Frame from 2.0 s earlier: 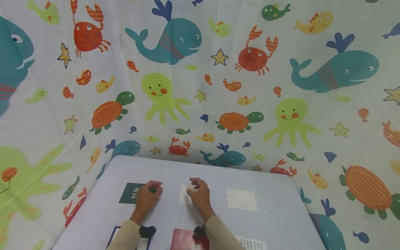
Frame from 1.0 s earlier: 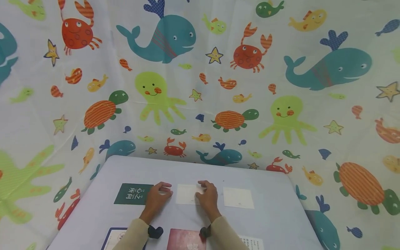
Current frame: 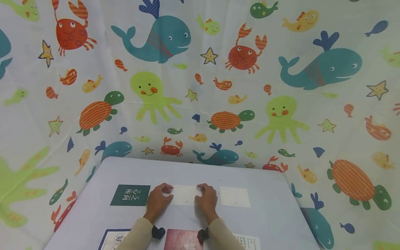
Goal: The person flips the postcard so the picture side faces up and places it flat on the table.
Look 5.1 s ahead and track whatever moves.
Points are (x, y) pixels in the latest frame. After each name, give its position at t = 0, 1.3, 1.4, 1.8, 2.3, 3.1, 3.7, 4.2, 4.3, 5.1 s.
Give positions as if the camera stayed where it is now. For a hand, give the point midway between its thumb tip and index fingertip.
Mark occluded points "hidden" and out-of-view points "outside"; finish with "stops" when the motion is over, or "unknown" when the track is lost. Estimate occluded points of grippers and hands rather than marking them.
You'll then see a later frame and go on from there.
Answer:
left hand: (168, 193) (169, 194) (169, 194) (169, 195) (169, 195) (169, 194) (167, 192) (165, 190) (165, 189) (164, 186)

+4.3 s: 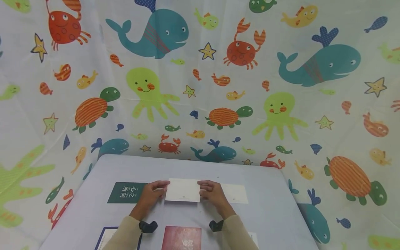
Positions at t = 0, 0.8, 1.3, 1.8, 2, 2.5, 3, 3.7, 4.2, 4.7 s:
red postcard with white back: (183, 190) (182, 185) (183, 183) (185, 181) (185, 182) (184, 185) (184, 188) (184, 191) stops

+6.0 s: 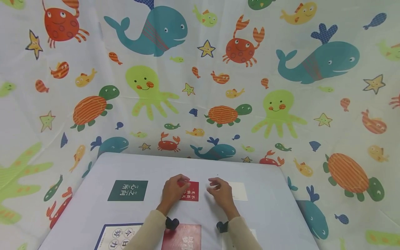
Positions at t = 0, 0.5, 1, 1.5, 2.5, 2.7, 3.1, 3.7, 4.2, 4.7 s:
left hand: (185, 183) (193, 182) (201, 183) (208, 184) (216, 187) (217, 188) stops
right hand: (205, 185) (213, 186) (221, 187) (229, 187) (239, 190) stops

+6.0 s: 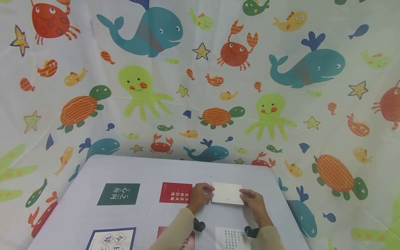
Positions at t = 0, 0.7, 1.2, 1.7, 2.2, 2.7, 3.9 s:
left hand: (211, 193) (211, 192) (214, 188) (214, 184) (215, 185) (216, 189) (215, 193)

